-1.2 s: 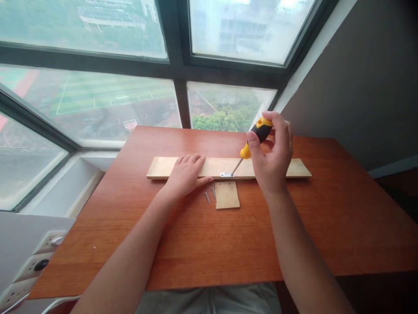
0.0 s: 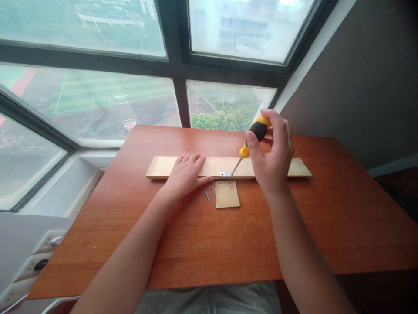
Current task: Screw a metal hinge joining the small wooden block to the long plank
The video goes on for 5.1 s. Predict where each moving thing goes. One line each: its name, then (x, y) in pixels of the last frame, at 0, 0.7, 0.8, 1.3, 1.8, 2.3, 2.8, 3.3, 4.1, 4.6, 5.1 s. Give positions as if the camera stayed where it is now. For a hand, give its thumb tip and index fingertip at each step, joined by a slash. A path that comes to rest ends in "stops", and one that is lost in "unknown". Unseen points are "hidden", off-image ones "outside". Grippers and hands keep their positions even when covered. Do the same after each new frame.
right hand: (253, 137)/(259, 114) (259, 135)/(262, 111) (253, 135)/(261, 113) (258, 129)/(255, 106) (256, 137)/(248, 110) (250, 140)/(243, 123) (246, 131)/(248, 121) (243, 127)/(250, 121) (244, 129)/(247, 123) (247, 125)/(253, 123) (241, 129)/(248, 117)

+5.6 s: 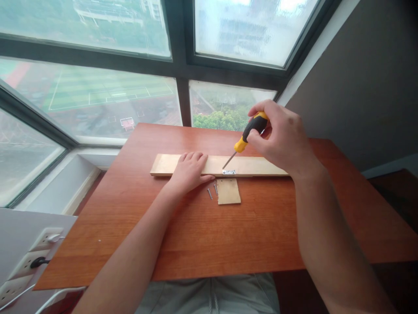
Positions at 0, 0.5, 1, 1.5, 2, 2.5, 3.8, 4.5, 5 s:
yellow and black screwdriver: (247, 137) (247, 140) (249, 141) (251, 141) (245, 141) (235, 137) (237, 137) (241, 141) (241, 141)
right hand: (256, 131)/(249, 118) (254, 134)/(249, 121) (257, 134)/(252, 122) (259, 134)/(255, 123) (242, 128)/(242, 123) (240, 128)/(231, 115) (242, 127)/(231, 115) (242, 130)/(238, 123) (243, 130)/(236, 123)

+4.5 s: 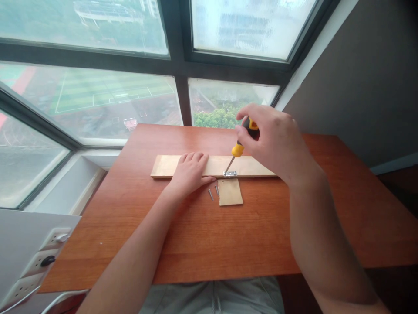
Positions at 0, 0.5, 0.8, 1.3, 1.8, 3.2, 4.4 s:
right hand: (242, 129)/(238, 122) (243, 129)/(236, 122) (235, 126)/(239, 125) (235, 126)/(235, 123) (240, 130)/(233, 124) (240, 132)/(230, 120) (242, 132)/(233, 120)

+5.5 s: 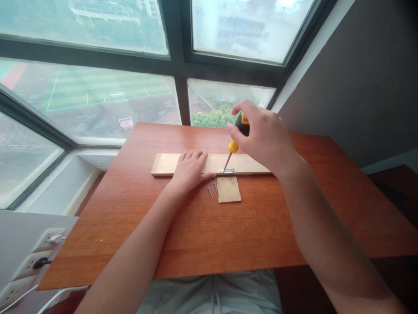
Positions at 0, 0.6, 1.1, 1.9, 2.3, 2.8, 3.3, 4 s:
yellow and black screwdriver: (237, 137) (253, 134) (256, 139) (253, 136) (256, 139) (255, 140) stops
right hand: (233, 127)/(233, 116) (253, 127)/(250, 108) (258, 131)/(254, 115) (256, 132)/(263, 108) (253, 139)/(266, 122) (258, 138)/(269, 124) (255, 138)/(264, 128) (267, 136)/(252, 136)

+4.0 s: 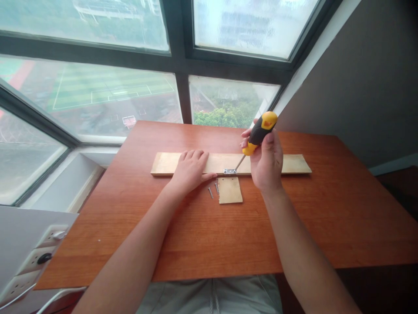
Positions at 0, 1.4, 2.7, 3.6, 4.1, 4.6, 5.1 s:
right hand: (272, 135)/(256, 135) (280, 136)/(255, 133) (270, 136)/(266, 128) (272, 136)/(276, 118) (283, 133)/(269, 119) (281, 127)/(266, 126) (262, 144)/(254, 133)

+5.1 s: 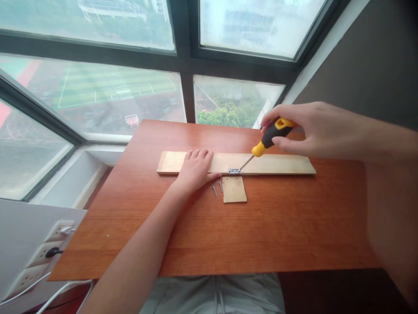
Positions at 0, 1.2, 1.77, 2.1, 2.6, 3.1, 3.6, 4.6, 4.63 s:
right hand: (269, 144)/(261, 133) (261, 138)/(253, 135) (269, 144)/(251, 135) (269, 138)/(255, 131) (270, 139)/(256, 134) (272, 140)/(253, 129) (266, 139)/(257, 130) (267, 133)/(258, 129) (268, 136)/(257, 129)

